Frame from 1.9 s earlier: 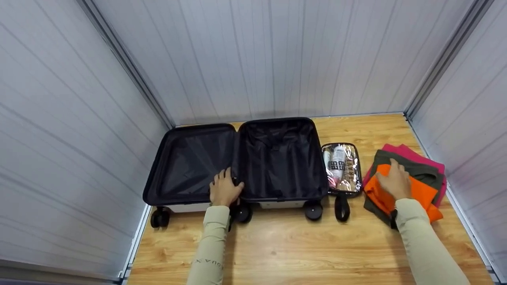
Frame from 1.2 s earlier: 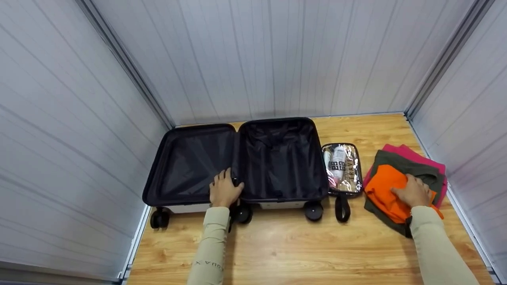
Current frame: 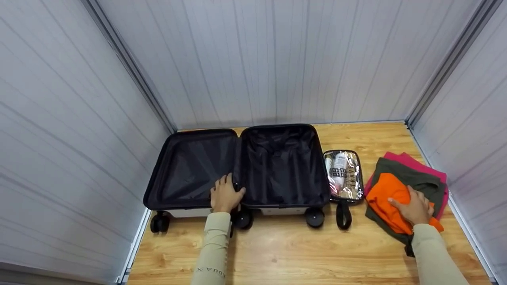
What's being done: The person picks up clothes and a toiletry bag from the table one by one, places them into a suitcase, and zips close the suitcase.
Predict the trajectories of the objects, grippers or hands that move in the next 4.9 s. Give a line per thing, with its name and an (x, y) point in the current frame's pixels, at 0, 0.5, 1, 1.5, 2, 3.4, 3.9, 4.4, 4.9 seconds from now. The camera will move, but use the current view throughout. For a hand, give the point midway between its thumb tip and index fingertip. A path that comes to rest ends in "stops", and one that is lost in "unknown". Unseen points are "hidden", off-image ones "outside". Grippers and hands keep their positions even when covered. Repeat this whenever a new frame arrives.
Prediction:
folded orange garment: (401, 202) (401, 202) (400, 202) (399, 201) (399, 201) (395, 204) (393, 203) (391, 197) (389, 192)
right hand: (395, 190) (394, 191) (392, 192) (391, 194) (390, 195) (392, 189) (392, 186) (392, 181) (393, 176)

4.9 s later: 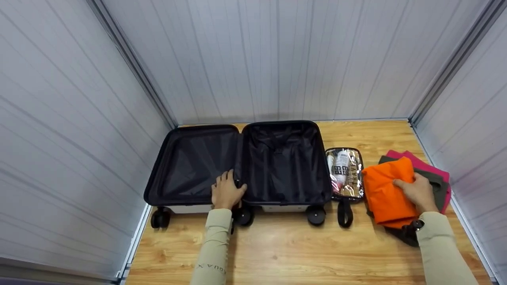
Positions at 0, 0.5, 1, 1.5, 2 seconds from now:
folded orange garment: (391, 191) (388, 187) (385, 184) (380, 182) (375, 179)
right hand: (396, 175) (394, 171) (391, 168) (386, 166) (382, 162)

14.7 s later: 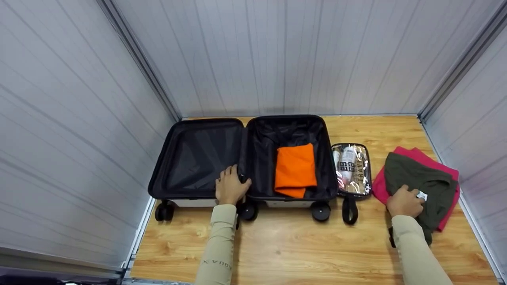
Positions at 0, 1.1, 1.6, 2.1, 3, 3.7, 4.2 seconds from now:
right hand: (397, 192) (398, 192) (399, 192) (403, 192) (412, 186) (415, 186) (420, 184)

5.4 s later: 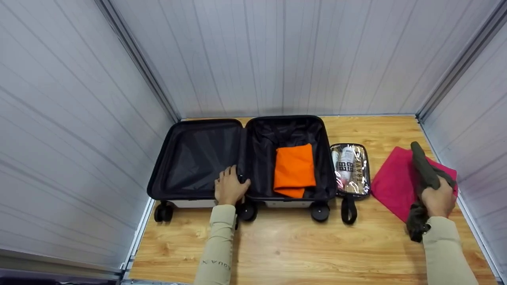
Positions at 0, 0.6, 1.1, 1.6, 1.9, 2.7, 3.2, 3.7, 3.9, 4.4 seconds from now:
folded dark green T-shirt: (427, 188) (433, 186) (437, 183) (438, 179) (435, 175) (425, 169) (419, 165) (415, 160) (413, 159) (409, 157)
right hand: (431, 181) (440, 179) (447, 176) (445, 174) (445, 171) (435, 164) (429, 160) (426, 156) (426, 154) (422, 152)

